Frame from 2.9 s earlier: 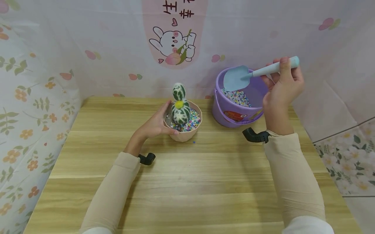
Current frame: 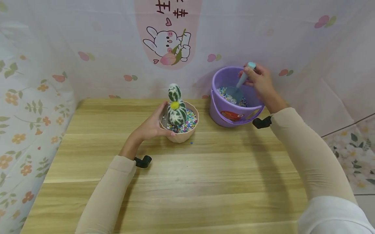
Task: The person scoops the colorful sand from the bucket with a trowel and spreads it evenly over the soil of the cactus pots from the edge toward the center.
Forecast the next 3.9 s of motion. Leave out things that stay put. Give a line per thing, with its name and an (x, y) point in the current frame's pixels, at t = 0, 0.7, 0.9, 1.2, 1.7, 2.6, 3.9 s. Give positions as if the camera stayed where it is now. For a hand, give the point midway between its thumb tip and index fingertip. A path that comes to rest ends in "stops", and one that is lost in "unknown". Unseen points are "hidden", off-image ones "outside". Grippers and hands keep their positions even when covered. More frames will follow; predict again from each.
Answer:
light blue plastic trowel: (239, 86) (241, 89) (242, 89) (243, 90) (244, 91) (244, 92) (248, 85)
right hand: (245, 68) (247, 67) (249, 66) (251, 65) (253, 66) (256, 66) (279, 64)

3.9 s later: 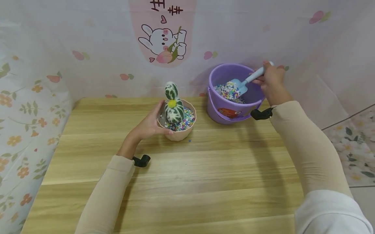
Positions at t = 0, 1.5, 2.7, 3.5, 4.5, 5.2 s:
light blue plastic trowel: (245, 83) (241, 80) (216, 86) (212, 90) (207, 94) (206, 95)
peach pot with cactus: (176, 120) (176, 120) (176, 120) (174, 122) (171, 125) (171, 125)
left hand: (170, 115) (169, 115) (170, 115) (167, 118) (164, 119) (164, 119)
right hand: (276, 61) (269, 63) (242, 67) (236, 69) (229, 73) (226, 72)

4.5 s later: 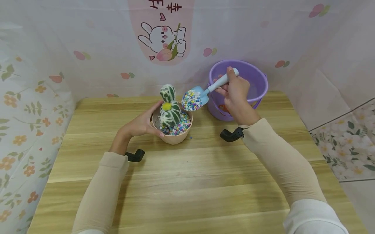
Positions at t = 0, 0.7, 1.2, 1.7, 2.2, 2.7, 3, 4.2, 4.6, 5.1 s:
right hand: (229, 69) (226, 68) (227, 67) (225, 66) stops

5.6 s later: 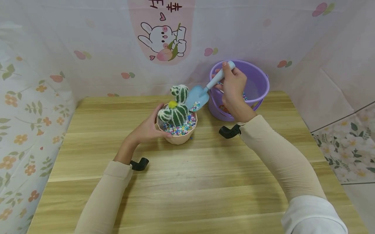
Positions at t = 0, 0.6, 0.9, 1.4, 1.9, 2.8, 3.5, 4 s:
light blue plastic trowel: (207, 89) (205, 89) (204, 88) (202, 86) (201, 86) (209, 85) (236, 63) (248, 59)
right hand: (224, 63) (221, 61) (219, 61) (216, 59) (215, 58) (227, 57) (265, 36) (271, 27)

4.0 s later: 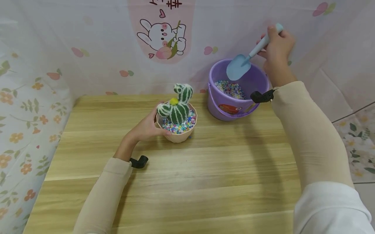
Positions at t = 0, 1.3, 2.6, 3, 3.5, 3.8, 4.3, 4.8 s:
light blue plastic trowel: (248, 58) (240, 64) (234, 75) (238, 80) (240, 82) (242, 83) (244, 85) (244, 85)
right hand: (272, 25) (244, 40) (231, 61) (240, 62) (244, 60) (248, 61) (250, 62) (251, 61)

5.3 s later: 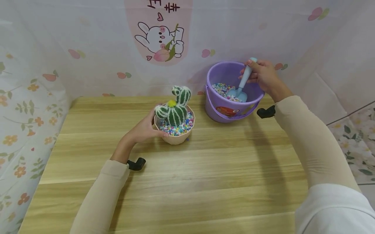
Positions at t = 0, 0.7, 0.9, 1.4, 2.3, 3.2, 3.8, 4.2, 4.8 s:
light blue plastic trowel: (241, 88) (241, 88) (242, 87) (241, 87) (241, 88) (240, 86) (241, 81) (243, 77) (248, 76)
right hand: (248, 64) (249, 64) (249, 64) (250, 63) (250, 63) (256, 61) (272, 60) (269, 57) (278, 59)

